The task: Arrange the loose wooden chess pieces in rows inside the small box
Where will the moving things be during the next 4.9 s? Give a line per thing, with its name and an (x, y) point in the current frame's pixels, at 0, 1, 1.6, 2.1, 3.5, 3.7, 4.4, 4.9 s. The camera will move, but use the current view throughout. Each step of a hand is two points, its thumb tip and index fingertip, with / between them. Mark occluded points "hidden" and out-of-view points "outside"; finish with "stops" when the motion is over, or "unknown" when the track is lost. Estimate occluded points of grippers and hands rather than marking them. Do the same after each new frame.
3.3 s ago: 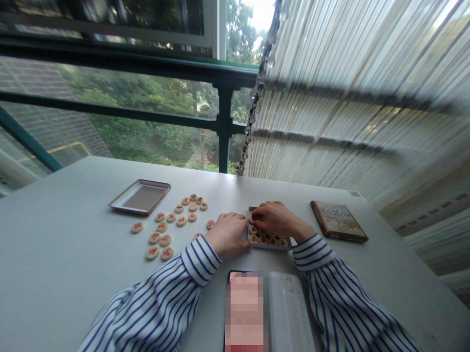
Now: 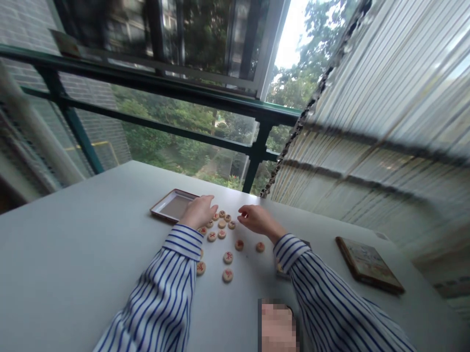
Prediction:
round wooden chess piece with black character: (228, 217) (228, 216) (239, 215) (260, 219) (279, 231) (279, 233) (282, 234) (286, 238)
left hand: (217, 205)/(214, 199) (220, 203)/(220, 202) (232, 202)/(233, 205) (255, 212)/(255, 213) (280, 230)/(277, 231) (281, 233)/(278, 233) (285, 235)/(283, 235) (289, 239)/(285, 242)
right hand: (240, 217)/(239, 215) (228, 221)/(229, 221) (240, 216)/(240, 216) (262, 223)/(259, 220) (279, 237)/(278, 233) (280, 239)/(280, 235) (284, 242)/(283, 237) (288, 249)/(285, 242)

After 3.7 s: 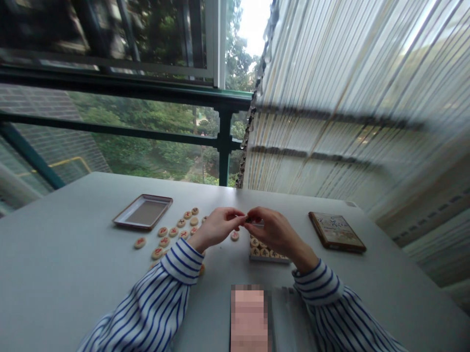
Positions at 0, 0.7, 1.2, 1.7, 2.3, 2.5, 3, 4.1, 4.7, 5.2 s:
round wooden chess piece with black character: (245, 218) (248, 219) (251, 222) (251, 222) (251, 222) (252, 222) (251, 222) (251, 222) (250, 222) (259, 219)
left hand: (246, 218)/(247, 219) (250, 219)/(251, 220) (253, 223)/(254, 226) (253, 222)/(253, 225) (252, 219)/(252, 223) (253, 221)/(252, 224) (254, 222)/(253, 223) (254, 222)/(251, 226) (253, 222)/(251, 226) (245, 224)/(246, 222)
right hand: (246, 224)/(248, 220) (250, 226)/(250, 222) (254, 232)/(252, 226) (253, 232)/(252, 225) (252, 229)/(254, 224) (254, 230)/(253, 225) (255, 230)/(252, 223) (253, 232)/(251, 226) (253, 231)/(250, 225) (260, 224)/(258, 219)

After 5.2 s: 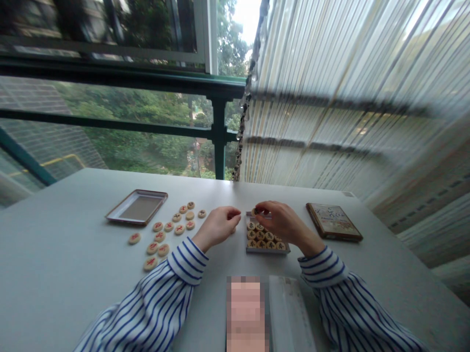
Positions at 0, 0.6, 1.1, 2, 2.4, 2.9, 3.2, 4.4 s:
left hand: (242, 216)/(243, 215) (244, 224)/(245, 220) (244, 230)/(249, 226) (244, 231)/(250, 229) stops
right hand: (257, 216)/(255, 211) (254, 217)/(256, 218) (254, 217)/(256, 219) (253, 218)/(255, 222) stops

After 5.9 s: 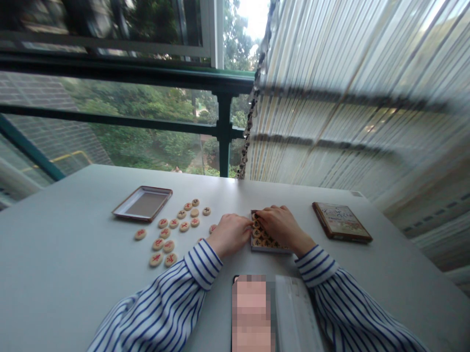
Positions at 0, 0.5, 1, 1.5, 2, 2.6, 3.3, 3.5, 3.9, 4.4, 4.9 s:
round wooden chess piece with black character: (206, 211) (206, 211) (206, 211) (206, 211) (206, 211) (206, 211) (206, 211) (206, 212) (209, 210) (214, 214) (239, 220)
left hand: (251, 230)/(256, 228) (252, 231)/(256, 228) (251, 229)/(256, 227) (247, 221)/(251, 214) (230, 199)/(231, 197) (194, 201)/(195, 197) (200, 220)/(199, 206) (200, 220)/(198, 206) (198, 218)/(200, 208) (210, 214)/(212, 210) (237, 220)/(239, 218)
right hand: (259, 219)/(260, 221) (259, 218)/(259, 220) (261, 213)/(262, 215) (271, 201)/(271, 204) (277, 196)/(278, 204) (276, 199)/(273, 201) (216, 212)/(214, 207) (206, 212)/(208, 207) (209, 213)/(210, 211) (214, 220)/(216, 216) (236, 228)/(239, 222)

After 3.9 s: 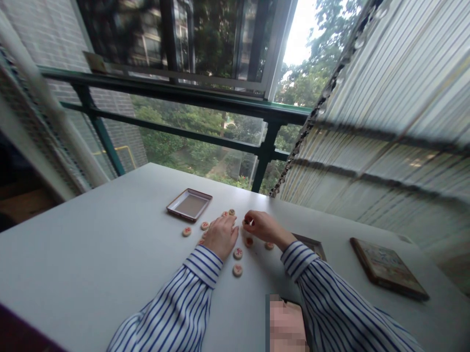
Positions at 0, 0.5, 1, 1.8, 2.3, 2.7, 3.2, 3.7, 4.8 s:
round wooden chess piece with black character: (245, 223) (254, 228) (280, 240) (299, 243) (296, 242) (298, 244) (297, 243) (301, 242) (300, 238)
left hand: (237, 228)/(238, 219) (252, 227)/(252, 224) (280, 240)/(279, 238) (301, 245)/(300, 239) (299, 245)/(298, 239) (297, 246)/(297, 241) (296, 245)/(295, 241) (293, 245)/(293, 242) (289, 250)/(294, 244)
right hand: (245, 225)/(245, 224) (254, 234)/(256, 230) (278, 247)/(280, 242) (300, 251)/(301, 243) (300, 252)/(298, 245) (302, 247)/(298, 246) (302, 253)/(296, 244) (305, 250)/(299, 243) (302, 242)/(300, 239)

